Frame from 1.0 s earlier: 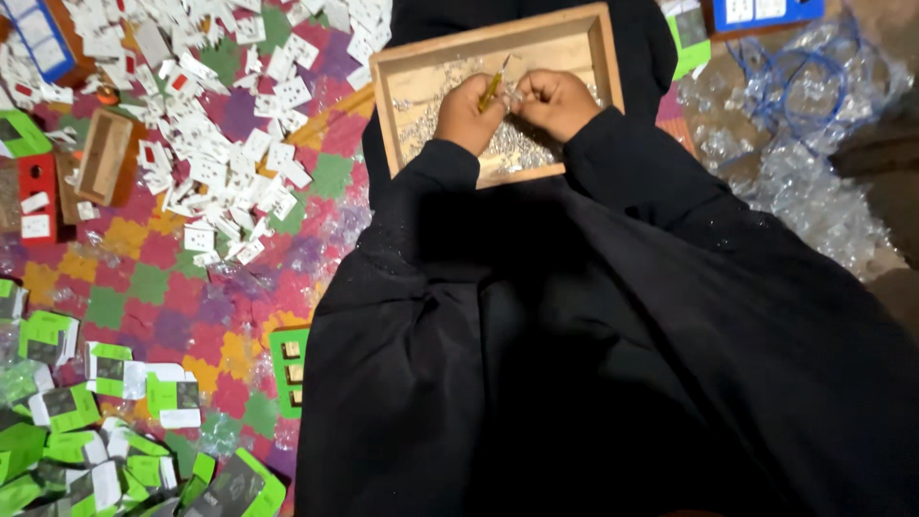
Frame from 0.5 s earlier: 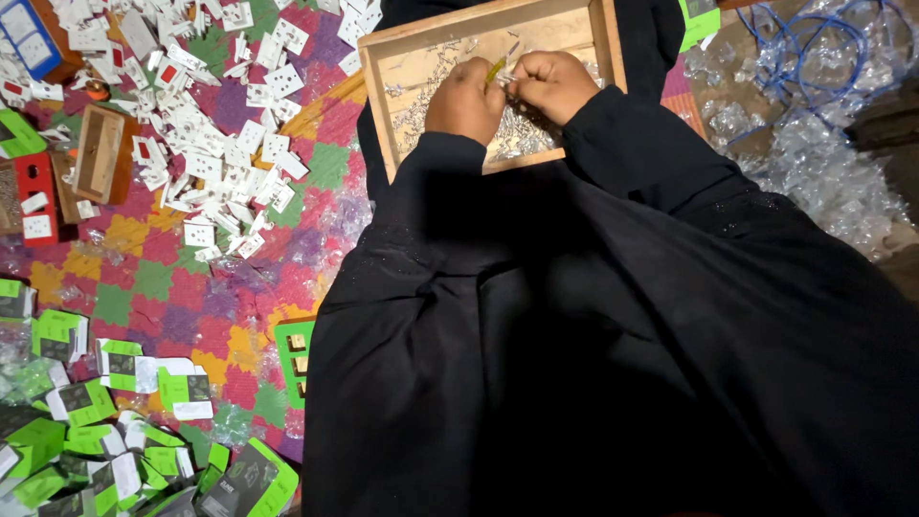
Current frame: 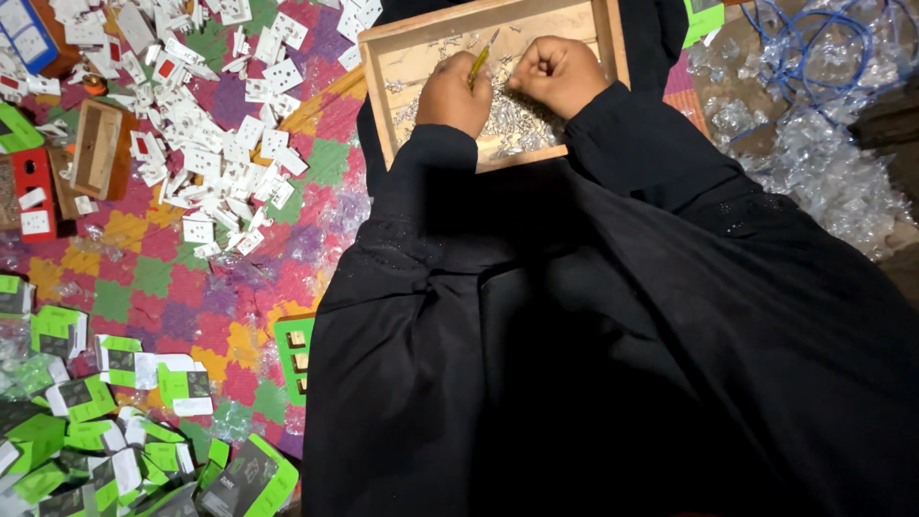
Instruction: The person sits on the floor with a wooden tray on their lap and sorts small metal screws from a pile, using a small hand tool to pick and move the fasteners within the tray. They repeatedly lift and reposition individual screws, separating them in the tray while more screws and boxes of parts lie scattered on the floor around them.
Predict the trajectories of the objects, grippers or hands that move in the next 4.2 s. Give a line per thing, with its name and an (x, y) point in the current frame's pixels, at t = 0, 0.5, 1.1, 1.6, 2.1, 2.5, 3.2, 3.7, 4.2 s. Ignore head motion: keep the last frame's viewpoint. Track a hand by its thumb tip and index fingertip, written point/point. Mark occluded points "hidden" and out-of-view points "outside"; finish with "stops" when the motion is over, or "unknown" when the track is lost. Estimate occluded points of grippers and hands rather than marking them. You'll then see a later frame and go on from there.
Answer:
small yellow screwdriver: (480, 62) (497, 74) (486, 84) (476, 91) (473, 77) (477, 72) (483, 78) (483, 73) (494, 81)
left hand: (483, 76)/(477, 73) (503, 80)/(501, 66) (303, 108)/(284, 103) (469, 110)/(471, 91) (494, 89)/(496, 84) (496, 83)/(496, 88) (500, 86)/(504, 91) (496, 81)/(496, 94) (507, 88)/(494, 89)
right hand: (515, 79)/(520, 80) (513, 73)/(512, 82) (524, 40)/(519, 32) (549, 36)/(540, 45) (524, 60)/(519, 58) (508, 86)/(507, 81) (524, 75)/(520, 80) (515, 80)/(512, 82) (515, 89)/(519, 93)

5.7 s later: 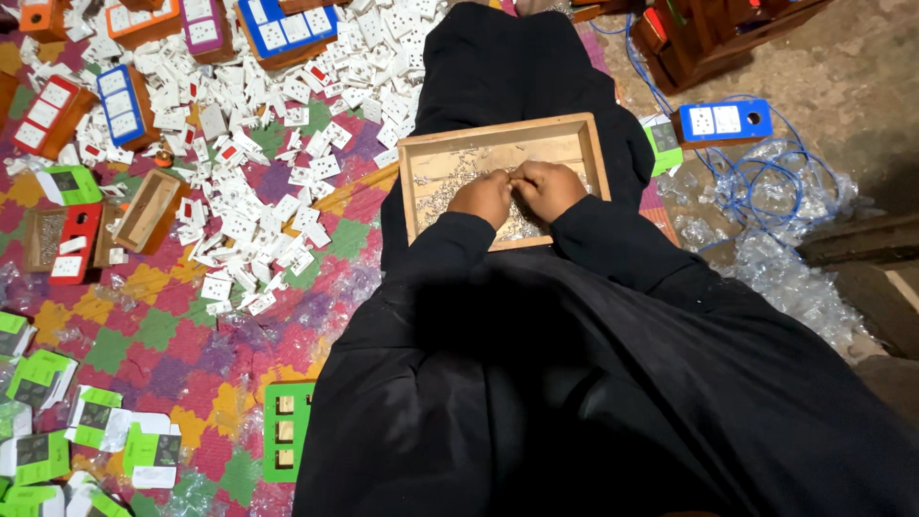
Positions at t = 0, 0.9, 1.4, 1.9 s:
left hand: (506, 186)/(504, 182) (513, 181)/(506, 175) (510, 179)/(503, 177) (486, 178)/(482, 171)
right hand: (517, 177)/(515, 174) (512, 191)/(522, 192) (511, 185)/(518, 188) (517, 194)/(524, 196)

